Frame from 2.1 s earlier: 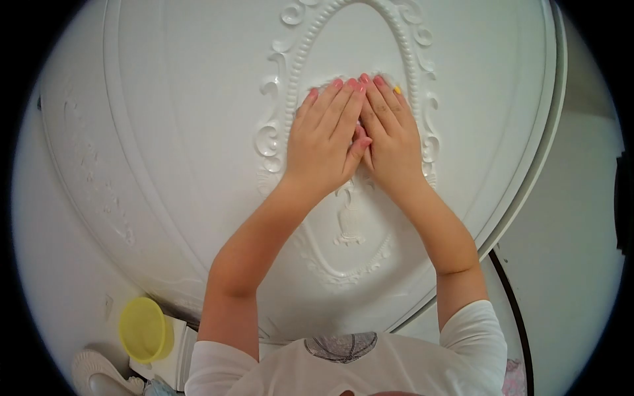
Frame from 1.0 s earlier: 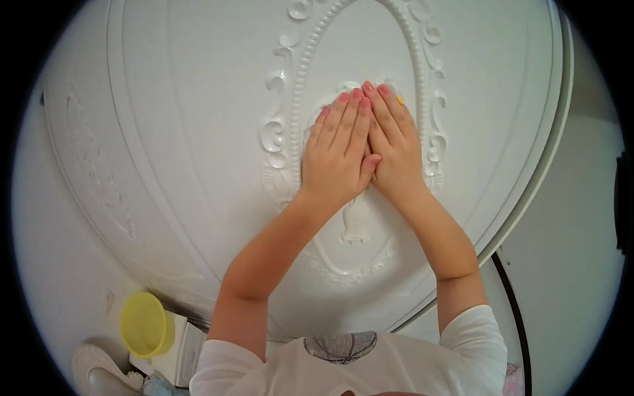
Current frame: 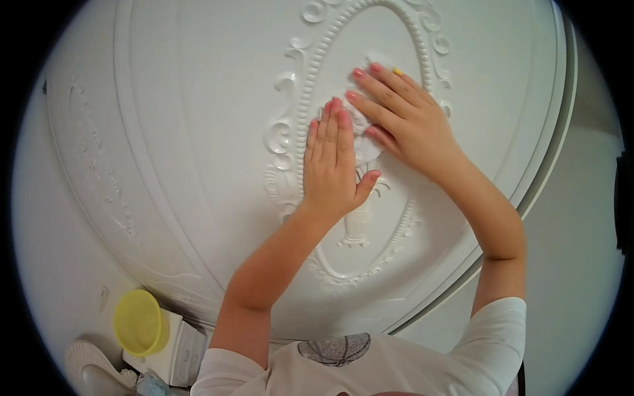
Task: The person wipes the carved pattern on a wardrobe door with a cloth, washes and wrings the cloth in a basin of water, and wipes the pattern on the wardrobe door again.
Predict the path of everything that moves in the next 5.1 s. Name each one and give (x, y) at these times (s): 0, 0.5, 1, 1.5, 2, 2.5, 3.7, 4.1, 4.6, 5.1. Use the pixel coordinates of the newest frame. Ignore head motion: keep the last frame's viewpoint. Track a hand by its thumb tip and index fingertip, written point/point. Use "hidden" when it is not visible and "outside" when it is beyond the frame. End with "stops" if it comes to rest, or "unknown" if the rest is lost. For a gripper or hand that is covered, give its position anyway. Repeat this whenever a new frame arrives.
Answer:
white cloth: (365, 139) (366, 132) (358, 140) (349, 143) (346, 144) (346, 152) (339, 173) (346, 176) (345, 183) (359, 209)
right hand: (371, 128)/(356, 95) (382, 130)/(368, 101) (369, 132)/(366, 106) (359, 138)/(360, 113) (354, 146)/(350, 120) (353, 149)/(347, 124) (348, 161)/(336, 146) (353, 170)/(344, 149) (341, 176)/(341, 151) (356, 202)/(359, 180)

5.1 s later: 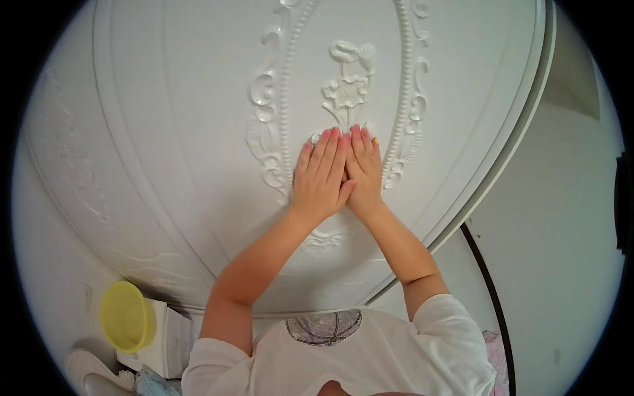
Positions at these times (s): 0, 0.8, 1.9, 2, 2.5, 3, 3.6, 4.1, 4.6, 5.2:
white cloth: (345, 163) (345, 142) (348, 153) (352, 145) (345, 139) (345, 148) (348, 132) (336, 101) (347, 131) (347, 103)
left hand: (357, 180)/(341, 137) (356, 169)/(334, 125) (353, 174)/(335, 128) (353, 175)/(334, 130) (351, 174)/(332, 128) (352, 175)/(333, 129) (355, 173)/(333, 128) (354, 161)/(335, 119) (358, 152)/(341, 108) (359, 153)/(343, 111)
right hand: (341, 158)/(344, 136) (348, 143)/(345, 117) (358, 159)/(350, 139) (369, 146)/(364, 124) (358, 134)/(354, 108) (351, 151)/(354, 124) (356, 128)/(369, 93) (351, 92)/(355, 59) (351, 125)/(350, 97) (365, 102)/(365, 74)

